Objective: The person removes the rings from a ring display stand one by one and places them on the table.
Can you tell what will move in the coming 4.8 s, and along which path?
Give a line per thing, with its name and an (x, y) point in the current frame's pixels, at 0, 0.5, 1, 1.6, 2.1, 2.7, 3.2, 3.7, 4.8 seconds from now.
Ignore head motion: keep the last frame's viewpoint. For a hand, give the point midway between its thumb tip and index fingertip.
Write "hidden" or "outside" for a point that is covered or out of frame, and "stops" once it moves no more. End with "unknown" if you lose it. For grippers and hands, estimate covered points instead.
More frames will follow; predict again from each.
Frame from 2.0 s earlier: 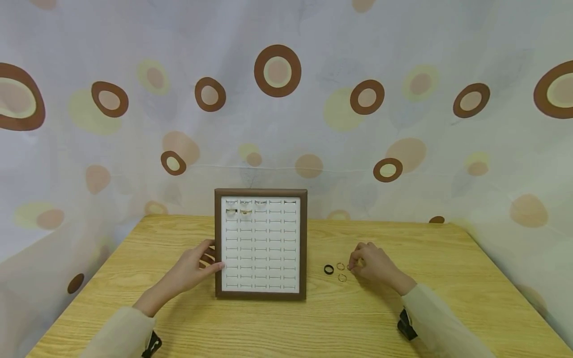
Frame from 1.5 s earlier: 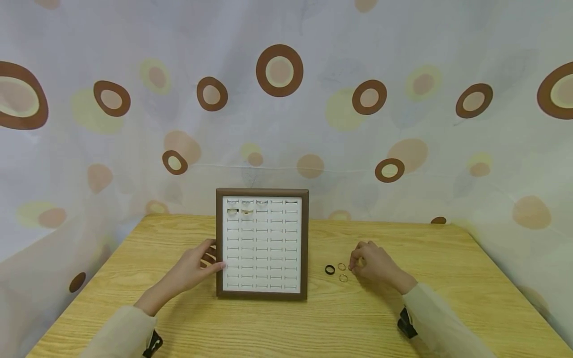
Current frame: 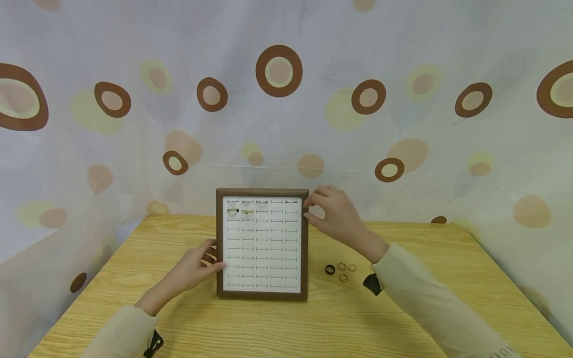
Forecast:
silver ring: (262, 203) (262, 203) (262, 203) (262, 203) (262, 202) (262, 201) (259, 200) (280, 203) (343, 248)
right hand: (311, 210) (287, 206) (270, 203) (268, 200) (268, 200) (268, 200) (266, 199) (286, 203) (347, 247)

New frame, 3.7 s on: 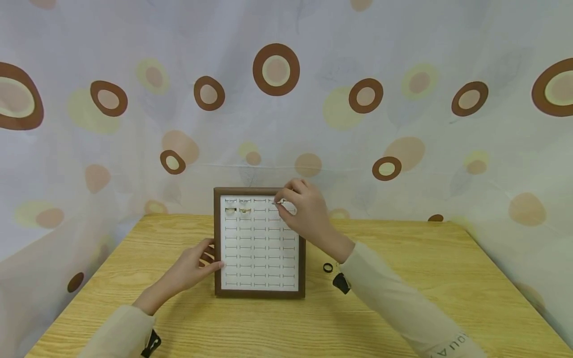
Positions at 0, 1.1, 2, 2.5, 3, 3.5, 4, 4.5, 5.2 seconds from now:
silver ring: (278, 203) (341, 247) (351, 274) stops
right hand: (284, 203) (344, 246) (355, 272) (356, 274) (356, 267) (346, 237) (326, 220) (299, 215) (264, 212)

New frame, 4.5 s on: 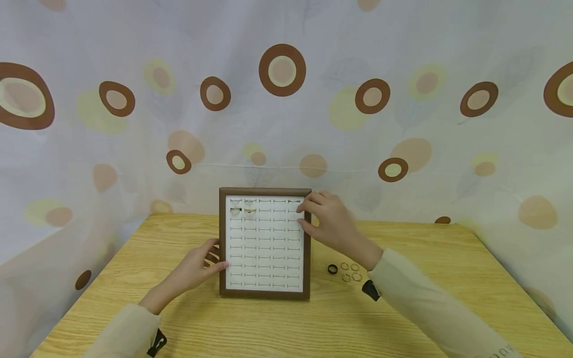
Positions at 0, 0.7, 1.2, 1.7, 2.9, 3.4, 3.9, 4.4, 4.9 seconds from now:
gold ring with ornament: (251, 211) (251, 211) (251, 211) (250, 211) (251, 212) (278, 217) (325, 222) (352, 242) (363, 259)
right hand: (304, 215) (269, 213) (260, 211) (257, 211) (258, 210) (285, 216) (329, 222) (356, 241) (366, 257)

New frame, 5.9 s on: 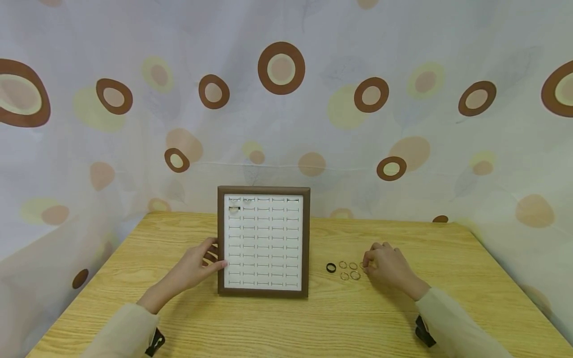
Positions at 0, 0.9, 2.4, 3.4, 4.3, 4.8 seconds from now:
right hand: (367, 266) (350, 228) (271, 206) (256, 199) stops

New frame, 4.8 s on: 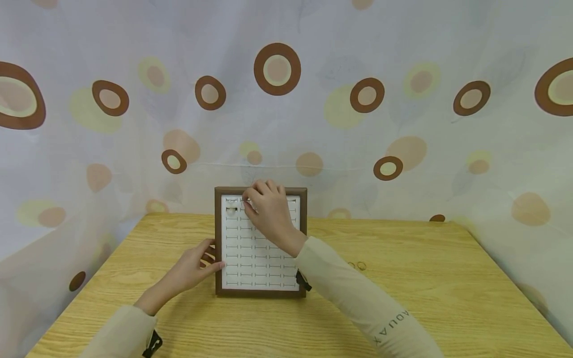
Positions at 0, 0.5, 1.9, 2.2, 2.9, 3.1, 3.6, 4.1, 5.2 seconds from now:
thin silver ring: (245, 201) (255, 200) (351, 245) (361, 258) (362, 275) stops
right hand: (253, 200) (263, 199) (355, 243) (364, 256) (366, 274) (367, 274) (367, 272) (358, 250) (303, 219)

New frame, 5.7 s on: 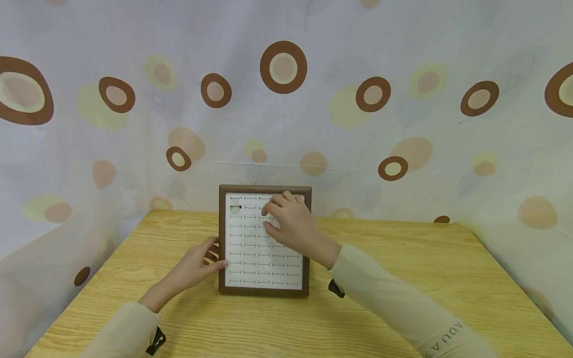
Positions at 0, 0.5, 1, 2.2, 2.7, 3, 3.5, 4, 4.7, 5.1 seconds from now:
ring with pale ornament: (235, 209) (235, 209) (235, 209) (235, 209) (236, 209) (235, 209) (236, 208) (237, 209) (249, 213) (281, 221)
right hand: (272, 218) (250, 211) (245, 208) (244, 207) (244, 208) (244, 208) (245, 208) (245, 208) (258, 213) (289, 222)

